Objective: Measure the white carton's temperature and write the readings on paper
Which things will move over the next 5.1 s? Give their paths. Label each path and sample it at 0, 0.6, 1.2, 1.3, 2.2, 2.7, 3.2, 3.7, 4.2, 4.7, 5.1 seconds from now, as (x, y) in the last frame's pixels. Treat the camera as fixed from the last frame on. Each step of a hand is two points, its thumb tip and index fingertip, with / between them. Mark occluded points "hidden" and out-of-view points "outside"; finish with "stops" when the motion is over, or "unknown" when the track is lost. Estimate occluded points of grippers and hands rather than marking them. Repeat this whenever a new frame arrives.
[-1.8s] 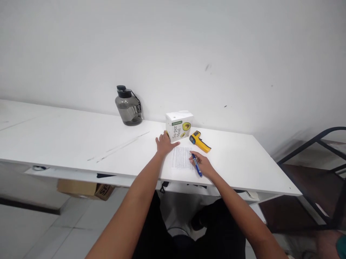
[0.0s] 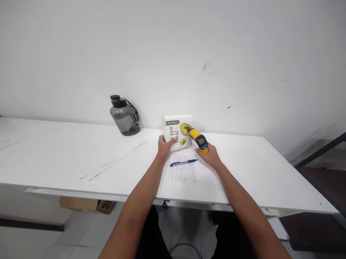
white carton with avocado print: (178, 132) (183, 130) (183, 130) (183, 130) (174, 128) stops
yellow infrared thermometer: (199, 140) (198, 140) (198, 141) (198, 141) (202, 139) (208, 136) stops
right hand: (196, 149)/(199, 147) (197, 150)/(198, 146) (197, 151)/(197, 145) (197, 151)/(198, 145) (199, 147)/(201, 139) (203, 142)/(206, 138) stops

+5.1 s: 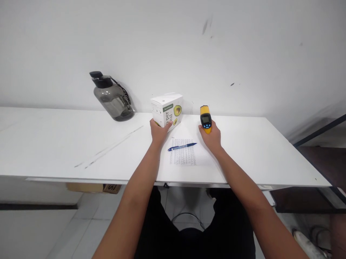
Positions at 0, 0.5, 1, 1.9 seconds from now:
yellow infrared thermometer: (205, 119) (205, 119) (202, 123) (203, 126)

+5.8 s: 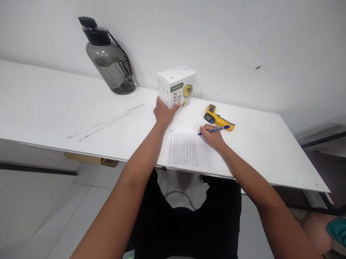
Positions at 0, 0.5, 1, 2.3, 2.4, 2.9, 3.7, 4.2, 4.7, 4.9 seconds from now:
white carton with avocado print: hidden (177, 87) (177, 87) (175, 88) (175, 88) (175, 88) (179, 90) (191, 90) (196, 91) (197, 91)
yellow infrared thermometer: (216, 118) (216, 118) (216, 118) (216, 118) (216, 118) (212, 116) (230, 104) (216, 112) stops
blue pen: (215, 130) (215, 129) (214, 130) (185, 146) (185, 146) (182, 145) stops
right hand: (200, 127)/(206, 135) (200, 127)/(206, 135) (200, 128)/(207, 135) (192, 139)/(183, 132) (193, 138)/(183, 130) (213, 124)/(218, 117) (221, 115)/(221, 116) (210, 125)/(212, 117) stops

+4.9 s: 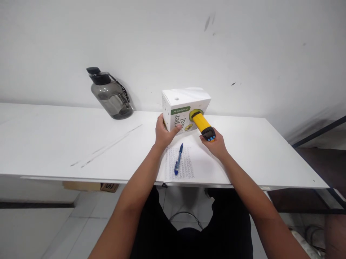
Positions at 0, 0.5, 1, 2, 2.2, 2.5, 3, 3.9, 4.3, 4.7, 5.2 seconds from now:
white carton with avocado print: (185, 110) (174, 108) (165, 109) (164, 108) (165, 109) (165, 108) stops
yellow infrared thermometer: (204, 126) (211, 121) (216, 120) (214, 120) (214, 120) (212, 120) (204, 127) (205, 130) stops
blue pen: (178, 159) (178, 159) (178, 159) (178, 159) (178, 159) (178, 159) (178, 159) (196, 136) (205, 145) stops
left hand: (181, 125)/(169, 114) (177, 121)/(164, 115) (169, 119)/(156, 118) (172, 122)/(157, 119) stops
right hand: (200, 138)/(202, 130) (202, 132)/(207, 125) (208, 127)/(213, 119) (207, 128)/(211, 119) (207, 128)/(211, 119) (209, 128)/(214, 119) (207, 135)/(207, 127) (193, 140)/(190, 140) (190, 143)/(193, 146) (191, 142)/(196, 148) (191, 143)/(196, 149)

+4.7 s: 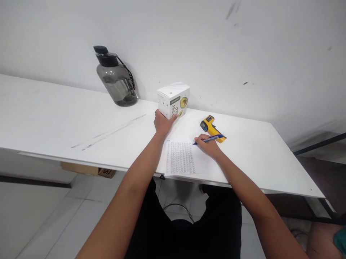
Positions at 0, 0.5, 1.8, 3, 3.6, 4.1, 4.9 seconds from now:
right hand: (194, 138)/(199, 145) (194, 139)/(199, 145) (195, 138)/(199, 144) (195, 139)/(201, 144) (198, 132)/(199, 140) (197, 135)/(198, 142) (200, 129)/(198, 138)

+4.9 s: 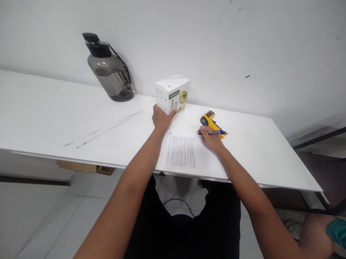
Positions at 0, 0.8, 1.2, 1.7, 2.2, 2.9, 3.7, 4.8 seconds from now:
white carton with avocado print: (172, 95) (172, 95) (172, 94) (172, 95) (172, 94) (172, 95) (171, 94) (193, 103)
yellow infrared thermometer: (211, 122) (211, 122) (211, 122) (211, 122) (211, 122) (212, 120) (227, 115) (232, 121)
blue pen: (212, 133) (217, 132) (217, 131) (206, 136) (192, 128) (194, 131) stops
left hand: (176, 111)/(162, 105) (176, 111)/(161, 104) (176, 111)/(161, 105) (176, 111)/(162, 105) (176, 111)/(161, 105) (176, 110)/(162, 106) (172, 104)/(162, 101) (187, 118)/(175, 104)
right hand: (201, 125)/(198, 134) (204, 122)/(201, 133) (205, 122)/(202, 133) (208, 127)/(204, 120) (200, 131)/(199, 127) (209, 126)/(212, 119) (205, 130)/(210, 118) (202, 134)/(208, 130)

